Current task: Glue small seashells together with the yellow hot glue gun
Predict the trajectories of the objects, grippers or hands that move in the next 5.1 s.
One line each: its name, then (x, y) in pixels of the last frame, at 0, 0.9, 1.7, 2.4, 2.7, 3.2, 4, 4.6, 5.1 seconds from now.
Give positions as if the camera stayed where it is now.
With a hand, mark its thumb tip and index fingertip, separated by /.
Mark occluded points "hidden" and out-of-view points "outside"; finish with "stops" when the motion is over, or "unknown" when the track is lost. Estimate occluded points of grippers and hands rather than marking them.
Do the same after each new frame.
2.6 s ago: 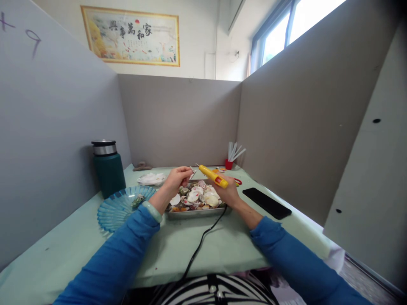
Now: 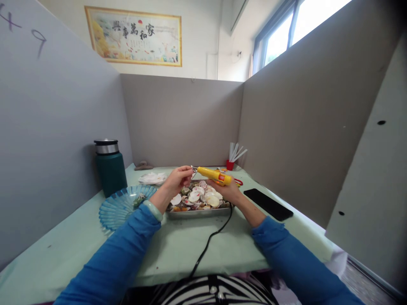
yellow hot glue gun: (215, 176) (211, 186) (210, 193) stops
small patterned seashell piece: (193, 169) (189, 170) (191, 170) (198, 170) (194, 169) (198, 170) (202, 173) stops
right hand: (209, 181)/(210, 181) (213, 193)/(216, 189) (205, 187)/(199, 183) (207, 171)/(206, 170) (199, 179)/(197, 175) (207, 170)/(206, 167) (206, 171)/(206, 170) stops

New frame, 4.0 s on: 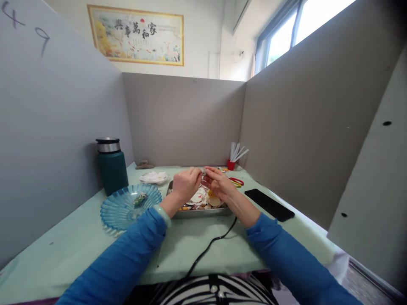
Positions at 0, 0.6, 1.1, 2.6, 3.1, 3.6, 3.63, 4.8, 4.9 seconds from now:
left hand: (200, 175)/(200, 178) (201, 176)/(201, 178) (201, 175)/(199, 177) (204, 175)/(203, 168) (204, 172)/(206, 169) stops

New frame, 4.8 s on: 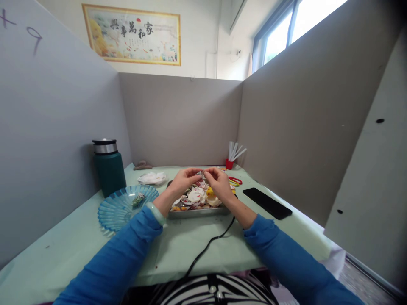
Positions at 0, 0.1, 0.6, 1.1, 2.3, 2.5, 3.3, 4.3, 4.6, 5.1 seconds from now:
right hand: (205, 173)/(205, 175) (205, 173)/(204, 175) (205, 174)/(204, 176) (206, 174)/(205, 175) (206, 175)/(202, 172) (207, 174)/(202, 171) (203, 176)/(201, 169) (203, 176)/(201, 170) (202, 177)/(202, 167) (203, 176)/(202, 172)

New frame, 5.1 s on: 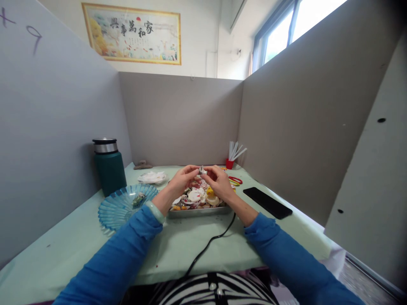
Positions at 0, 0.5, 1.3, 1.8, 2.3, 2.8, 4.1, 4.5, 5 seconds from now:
small patterned seashell piece: (202, 170) (202, 173) (201, 173) (202, 172) (202, 172) (202, 172) (202, 172) (203, 178) (148, 190)
left hand: (201, 171)/(200, 170) (201, 171)/(200, 170) (201, 173)/(199, 171) (201, 172)/(200, 169) (202, 176)/(201, 169) (203, 176)/(200, 170) (204, 175)/(200, 170) (203, 170)/(198, 160) (228, 198)/(238, 198)
right hand: (203, 175)/(202, 172) (202, 176)/(201, 172) (203, 175)/(200, 172) (202, 176)/(201, 172) (202, 176)/(201, 172) (201, 176)/(200, 172) (202, 175)/(200, 172) (197, 178)/(197, 179) (154, 195)/(147, 191)

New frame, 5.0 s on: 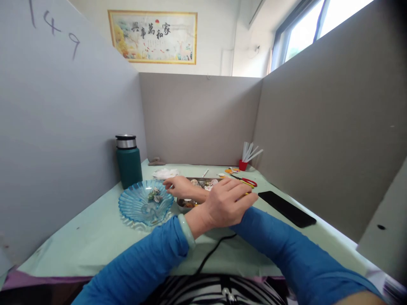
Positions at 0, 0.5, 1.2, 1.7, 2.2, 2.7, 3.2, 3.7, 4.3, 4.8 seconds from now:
yellow hot glue gun: (231, 191) (231, 191) (235, 171) (236, 168) (231, 169) (218, 186) (216, 193) stops
small patterned seashell piece: (165, 186) hidden hidden hidden hidden hidden (160, 196) stops
tiny seashell: hidden hidden (201, 188) (207, 184) (217, 181) (212, 176) (217, 176) stops
left hand: (247, 200)/(257, 200) (215, 164)/(221, 162) (198, 195)/(200, 194) (209, 190)/(207, 189) (219, 184)/(218, 183) (214, 177)/(212, 177) (219, 177)/(218, 180) (221, 176)/(219, 174) stops
right hand: (168, 191)/(162, 187) (224, 181)/(223, 180) (231, 177)/(229, 176) (226, 178)/(225, 175) (220, 181)/(221, 178) (216, 191)/(217, 185) (221, 178)/(217, 177) (220, 178)/(219, 177) (223, 175)/(223, 177) (221, 178)/(222, 180)

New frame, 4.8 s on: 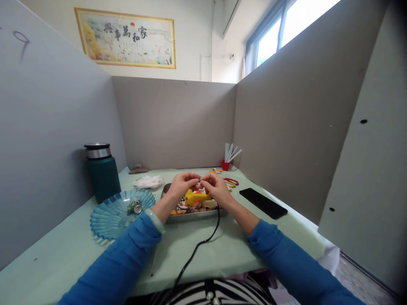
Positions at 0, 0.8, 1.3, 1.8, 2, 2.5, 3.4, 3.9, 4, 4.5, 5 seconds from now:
tiny seashell: (200, 179) (200, 179) (200, 179) (202, 178) (202, 177) (205, 182) (207, 186) (218, 202) (222, 210) (237, 220) (237, 222)
red and yellow scissors: (230, 182) (230, 182) (230, 182) (230, 182) (230, 182) (230, 182) (230, 182) (226, 181) (227, 180) (264, 171) (262, 202)
left hand: (201, 180)/(200, 179) (201, 178)/(200, 181) (200, 178)/(199, 182) (201, 177)/(201, 180) (202, 178)/(201, 177) (207, 183)/(204, 182) (208, 188)/(205, 185) (216, 205)/(220, 204) (217, 208)/(222, 209) (234, 222)/(239, 221) (234, 221)/(237, 223)
right hand: (201, 181)/(203, 183) (202, 182)/(203, 181) (201, 182)/(202, 182) (203, 179)/(205, 180) (205, 178)/(206, 180) (206, 184)/(206, 184) (218, 178)/(217, 179) (223, 179)/(225, 176) (224, 178)/(226, 175) (261, 169)/(249, 169) (257, 186)/(247, 187)

